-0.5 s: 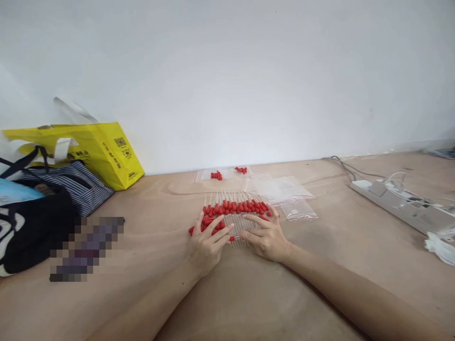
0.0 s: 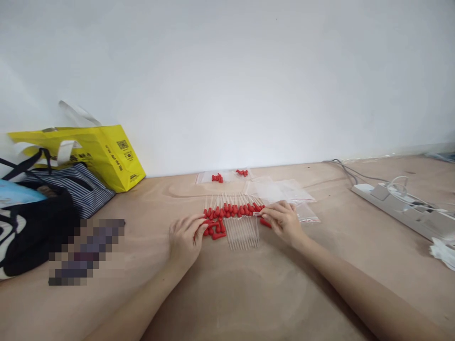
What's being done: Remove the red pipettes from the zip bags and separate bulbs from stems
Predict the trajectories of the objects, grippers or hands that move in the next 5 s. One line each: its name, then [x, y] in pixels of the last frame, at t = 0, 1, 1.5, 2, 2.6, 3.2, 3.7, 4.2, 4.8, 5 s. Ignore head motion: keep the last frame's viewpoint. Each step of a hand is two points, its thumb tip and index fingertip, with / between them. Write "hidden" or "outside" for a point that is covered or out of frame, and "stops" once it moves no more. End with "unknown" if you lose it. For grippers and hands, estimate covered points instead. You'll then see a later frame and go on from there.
red rubber bulb: [207, 222] [185, 229] hidden hidden hidden hidden hidden hidden hidden hidden
clear pipette stem: [259, 214] [255, 231] hidden hidden hidden hidden hidden hidden hidden hidden
red rubber bulb: hidden hidden hidden [205, 233] [220, 232] [242, 241] [242, 248] [242, 249] [222, 234] [197, 221]
clear pipette stem: hidden hidden hidden hidden [229, 211] [245, 234] [246, 240] [245, 241] [251, 220] [260, 213]
left hand: [206, 224]/[208, 223] [195, 221]/[192, 234] [190, 218]/[191, 225] [212, 224]/[214, 224] [223, 229]/[225, 229] [237, 238]/[240, 234] [233, 239]/[242, 238] [231, 240]/[239, 241] [215, 229]/[217, 223] [197, 217]/[193, 211]
right hand: [265, 215]/[259, 216] [258, 225]/[253, 227] [260, 205]/[260, 205] [260, 208]/[260, 214] [254, 227]/[255, 221] [245, 236]/[241, 235] [247, 238]/[243, 239] [246, 239]/[243, 240] [255, 223]/[253, 222] [267, 219]/[262, 218]

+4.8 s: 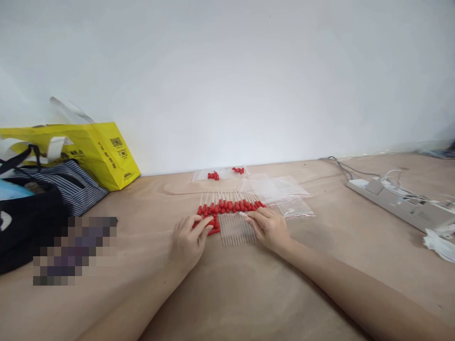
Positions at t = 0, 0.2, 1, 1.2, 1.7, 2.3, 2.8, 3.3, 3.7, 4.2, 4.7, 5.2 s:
red rubber bulb: [210, 223] [186, 212] [207, 227] [194, 212] [192, 234] [197, 196] stops
clear pipette stem: [246, 216] [256, 209] [250, 226] [250, 228] hidden hidden hidden hidden hidden hidden hidden hidden
red rubber bulb: hidden hidden hidden hidden hidden hidden [220, 222] [219, 227] [226, 231] [222, 234] [176, 216] [174, 222]
clear pipette stem: hidden hidden hidden hidden hidden hidden [235, 212] [231, 220] [235, 229] [239, 233] [251, 215] [245, 226]
left hand: [209, 225]/[211, 219] [191, 214]/[188, 208] [210, 227]/[211, 221] [196, 218]/[193, 218] [197, 234]/[196, 234] [199, 234]/[196, 234] [231, 215]/[234, 218] [221, 229]/[221, 227] [225, 232]/[229, 227] [211, 232]/[222, 231] [182, 216]/[175, 216] [183, 215]/[184, 221]
right hand: [250, 218]/[249, 218] [262, 215]/[258, 214] [250, 223]/[252, 224] [246, 226]/[251, 224] [251, 208]/[252, 208] [249, 202]/[252, 207] [242, 211]/[243, 217] [243, 227]/[236, 214] [238, 231]/[232, 230] [243, 228]/[240, 231] [255, 221]/[245, 216] [243, 225]/[241, 224]

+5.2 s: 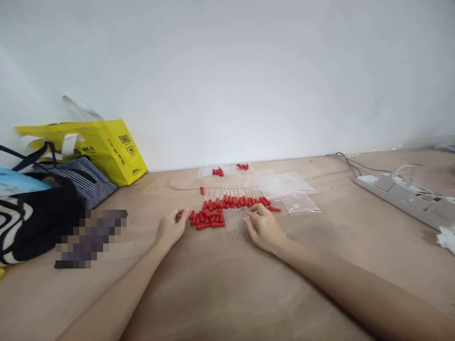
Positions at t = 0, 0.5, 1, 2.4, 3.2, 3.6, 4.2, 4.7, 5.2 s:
red rubber bulb: hidden hidden hidden [232, 223] [233, 226] [232, 227] [183, 204] [179, 214] [173, 215]
clear pipette stem: hidden hidden hidden [240, 220] [241, 224] [241, 227] [254, 201] [251, 220] hidden
left hand: [188, 209]/[189, 215] [183, 208]/[183, 213] [185, 210]/[184, 212] [232, 224]/[235, 216] [225, 225]/[235, 226] [225, 227]/[234, 228] [190, 205]/[187, 200] [190, 209]/[187, 216] [181, 209]/[181, 214]
right hand: [247, 219]/[245, 219] [249, 193]/[252, 198] [241, 189]/[245, 191] [245, 222]/[237, 221] [245, 224]/[239, 226] [243, 225]/[240, 226] [259, 208]/[251, 201] [256, 220]/[247, 217] [269, 197]/[268, 197]

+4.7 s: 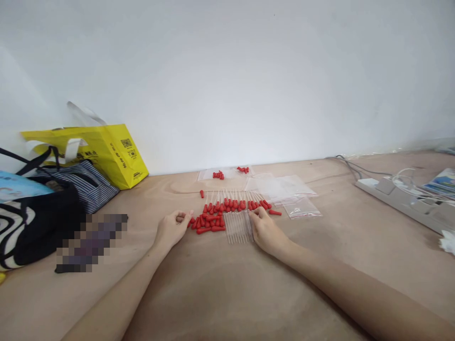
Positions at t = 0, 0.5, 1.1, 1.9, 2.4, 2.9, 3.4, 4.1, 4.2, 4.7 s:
red rubber bulb: [202, 194] [202, 194] [202, 194] [194, 210] hidden hidden hidden hidden hidden hidden
red rubber bulb: hidden hidden hidden [268, 200] [273, 191] [220, 222] [215, 222] [218, 219] [221, 219] [235, 221]
clear pipette stem: hidden hidden hidden hidden hidden [232, 213] [231, 207] [236, 208] [240, 208] [244, 221]
left hand: [191, 212]/[188, 220] [182, 212]/[182, 218] [189, 203]/[187, 206] [195, 207]/[195, 207] [200, 210]/[198, 212] [231, 217]/[229, 216] [218, 220]/[220, 218] [220, 221]/[222, 218] [223, 220]/[225, 218] [235, 224]/[237, 219]
right hand: [257, 224]/[248, 221] [270, 200]/[269, 200] [263, 198]/[264, 198] [263, 195]/[268, 201] [272, 190]/[270, 185] [231, 209]/[233, 214] [263, 189]/[261, 186] [291, 185]/[297, 183] [285, 188]/[288, 185] [244, 223]/[243, 221]

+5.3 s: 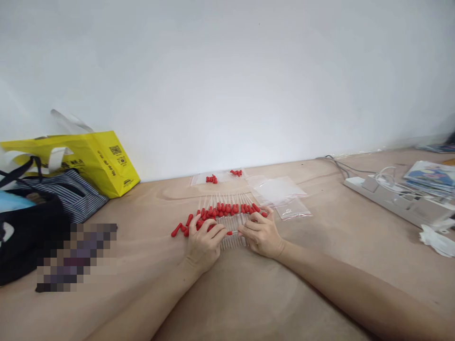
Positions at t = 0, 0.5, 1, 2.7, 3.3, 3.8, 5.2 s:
red rubber bulb: [229, 233] [201, 217] [192, 215] hidden hidden hidden hidden
clear pipette stem: [237, 232] [258, 209] [252, 226] hidden hidden hidden hidden
red rubber bulb: hidden hidden hidden hidden [228, 227] [227, 231] [185, 217]
clear pipette stem: hidden hidden hidden hidden [242, 218] [235, 228] [255, 208]
left hand: [220, 232]/[227, 233] [199, 222]/[204, 214] [194, 219]/[191, 215] [172, 218]/[172, 217] [231, 228]/[234, 223] [226, 232]/[231, 227] [192, 217]/[193, 215]
right hand: [241, 232]/[240, 233] [264, 215]/[254, 210] [257, 222]/[248, 221] [243, 193]/[246, 191] [243, 216]/[246, 216] [237, 231]/[231, 228] [257, 212]/[256, 217]

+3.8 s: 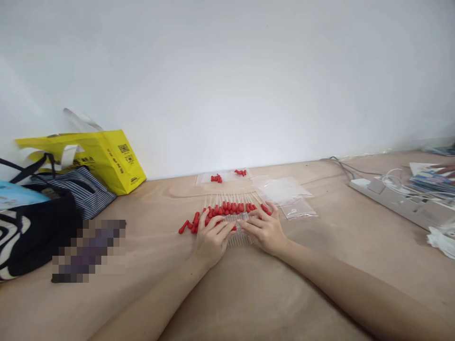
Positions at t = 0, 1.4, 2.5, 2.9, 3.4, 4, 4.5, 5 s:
red rubber bulb: [233, 228] [192, 214] [175, 221] hidden hidden hidden hidden hidden
clear pipette stem: [242, 225] [261, 206] hidden hidden hidden hidden hidden hidden
red rubber bulb: hidden hidden hidden [200, 226] [233, 220] [237, 225] [238, 229] [237, 231]
clear pipette stem: hidden hidden hidden hidden [247, 214] [246, 223] [246, 227] [246, 230]
left hand: [233, 230]/[237, 225] [199, 214]/[199, 213] [188, 217]/[184, 222] [206, 221]/[207, 220] [230, 224]/[233, 223] [237, 227]/[241, 219] [230, 227]/[240, 226] [228, 228]/[239, 228]
right hand: [244, 229]/[237, 225] [263, 211]/[262, 216] [258, 205]/[259, 202] [253, 198]/[256, 189] [250, 212]/[252, 210] [248, 224]/[239, 224] [250, 226]/[242, 229] [249, 228]/[243, 231]

